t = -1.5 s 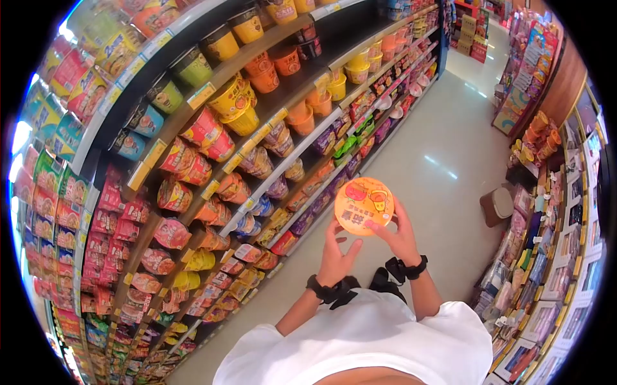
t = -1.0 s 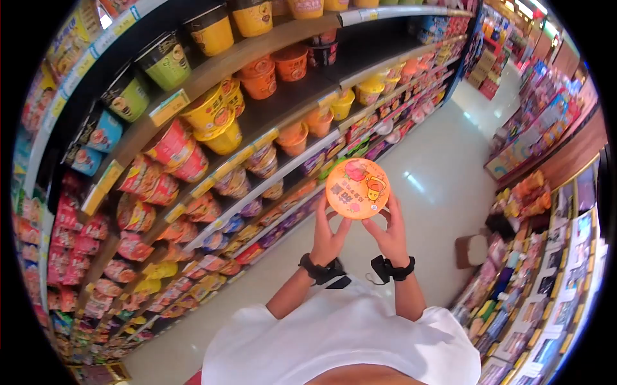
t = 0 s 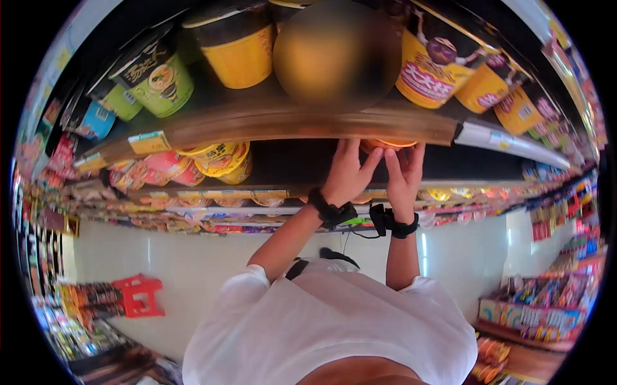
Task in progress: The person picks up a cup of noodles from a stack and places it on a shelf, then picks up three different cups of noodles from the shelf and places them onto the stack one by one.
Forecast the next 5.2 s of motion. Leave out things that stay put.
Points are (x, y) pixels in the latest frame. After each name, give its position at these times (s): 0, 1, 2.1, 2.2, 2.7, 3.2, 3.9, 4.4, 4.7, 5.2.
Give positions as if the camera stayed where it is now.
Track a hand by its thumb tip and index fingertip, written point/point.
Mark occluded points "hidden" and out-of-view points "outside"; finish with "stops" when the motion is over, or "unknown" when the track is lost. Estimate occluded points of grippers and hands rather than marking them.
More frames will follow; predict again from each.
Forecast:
orange noodle cup: (389, 144) (332, 130) stops
yellow tomato-egg noodle cup: (220, 157) (220, 157) (141, 246) (129, 255) (110, 309) (107, 339) (80, 319) (80, 314) stops
left hand: (379, 150)/(366, 120) (246, 182)/(229, 176) (136, 281)/(126, 274) (130, 284)/(121, 283) (109, 322)/(108, 325) (103, 352)/(104, 352) (75, 330)/(74, 328) (73, 323)/(73, 321) stops
right hand: (388, 150)/(415, 126) (297, 157)/(304, 140) (153, 244)/(150, 228) (133, 252)/(131, 241) (102, 303)/(103, 300) (103, 339)/(103, 334) (76, 322)/(76, 317) (74, 316)/(74, 311) stops

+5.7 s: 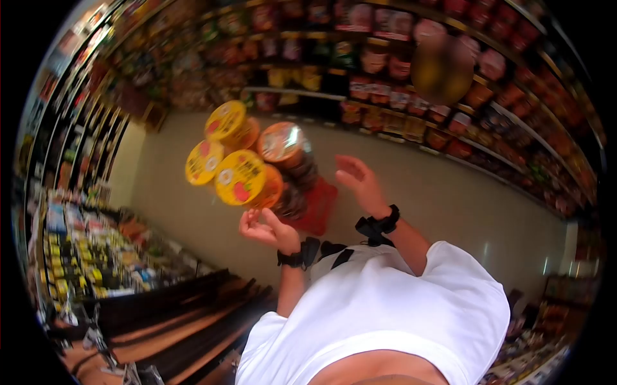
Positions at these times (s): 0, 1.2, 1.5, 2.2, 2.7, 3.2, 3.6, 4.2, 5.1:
yellow tomato-egg noodle cup: (557, 107) (557, 107) (557, 107) (557, 107) (558, 105) (566, 121) (561, 141) (547, 168) (472, 169)
left hand: (263, 208)/(246, 209) (525, 181)/(529, 170) (541, 182)/(549, 174) (559, 152)/(561, 139) (564, 113)/(562, 103) (570, 129)/(570, 125) (568, 152)/(569, 151) (554, 185)/(556, 184) (486, 197)/(476, 199)
right hand: (339, 171)/(340, 155) (532, 174)/(532, 170) (544, 171)/(542, 170) (562, 150)/(560, 146) (567, 124)/(566, 120) (570, 125)/(570, 120) (566, 144)/(563, 135) (553, 172)/(548, 161) (481, 160)/(469, 155)

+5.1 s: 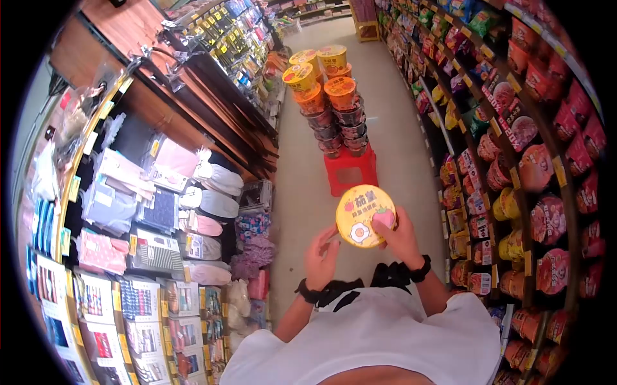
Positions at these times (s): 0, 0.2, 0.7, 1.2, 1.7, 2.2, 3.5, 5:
yellow tomato-egg noodle cup: (365, 217) (361, 188) (351, 100) (337, 76) (335, 77) (339, 72) stops
left hand: (336, 240)/(331, 225) (337, 206)/(328, 190) (334, 111)/(325, 100) (331, 83)/(318, 75) (329, 87)/(321, 82) (322, 102)/(321, 92) (355, 325)/(361, 332) unknown
right hand: (375, 220)/(382, 211) (368, 185)/(375, 180) (357, 95)/(361, 94) (343, 68)/(346, 68) (340, 69)/(346, 67) (353, 91)/(369, 93) (373, 325)/(379, 340) unknown

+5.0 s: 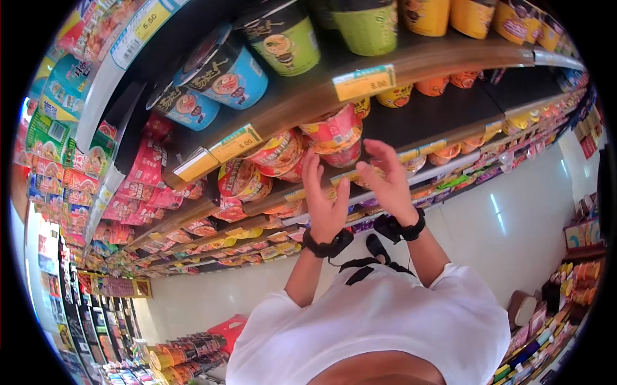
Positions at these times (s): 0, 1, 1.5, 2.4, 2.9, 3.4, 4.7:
red braised beef noodle cup: (329, 126) (370, 184) (322, 331) outside outside outside (144, 374)
left hand: (345, 177)/(317, 152) (399, 218)/(359, 215) (358, 343)/(337, 351) outside outside outside (145, 379)/(144, 372)
right hand: (358, 168)/(366, 143) (418, 194)/(390, 154) (361, 331)/(324, 299) outside outside outside outside/(147, 376)

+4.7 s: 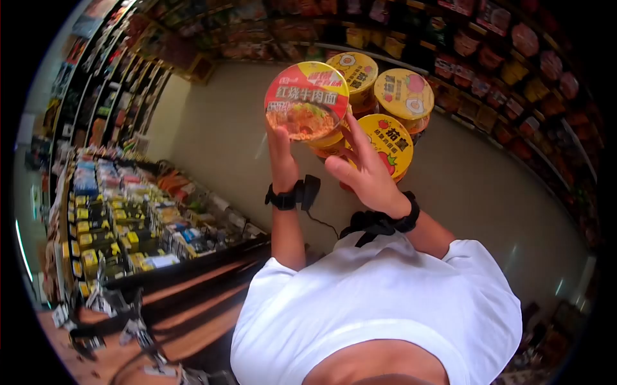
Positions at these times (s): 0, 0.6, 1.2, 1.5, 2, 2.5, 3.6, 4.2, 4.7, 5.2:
left hand: (275, 124)/(278, 104) (281, 111)/(289, 93) (408, 236)/(384, 204) (527, 251)/(529, 221) (571, 228)/(575, 218) (589, 205)/(590, 200) unknown
right hand: (327, 157)/(343, 108) (351, 129)/(351, 108) (513, 207)/(503, 176) (546, 238)/(543, 218) (576, 227)/(574, 217) (589, 203)/(587, 198) unknown

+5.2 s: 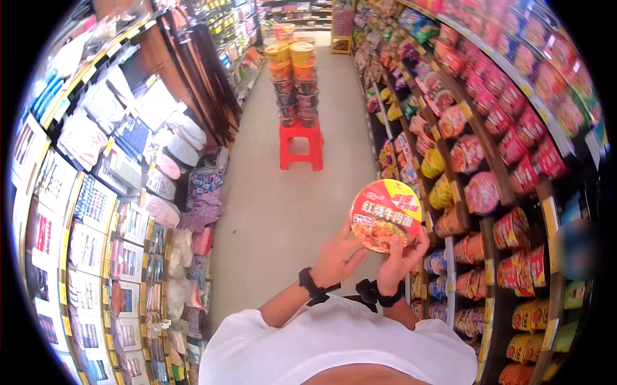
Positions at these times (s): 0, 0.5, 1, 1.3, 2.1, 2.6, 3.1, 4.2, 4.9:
red braised beef noodle cup: (386, 216) (288, 147) (257, 95) (258, 72) (276, 35) stops
left hand: (364, 252)/(364, 234) (278, 172)/(269, 160) (251, 110)/(244, 104) (251, 85)/(246, 80) (270, 41)/(261, 35) (271, 43)/(266, 38) (269, 43)/(265, 36) (286, 73)/(292, 64) (337, 136)/(353, 149)
right hand: (397, 235)/(416, 222) (293, 152)/(310, 137) (264, 95)/(274, 84) (260, 72)/(270, 62) (276, 36)/(288, 31) (278, 39)/(291, 34) (276, 40)/(290, 36) (294, 72)/(311, 70) (348, 143)/(362, 152)

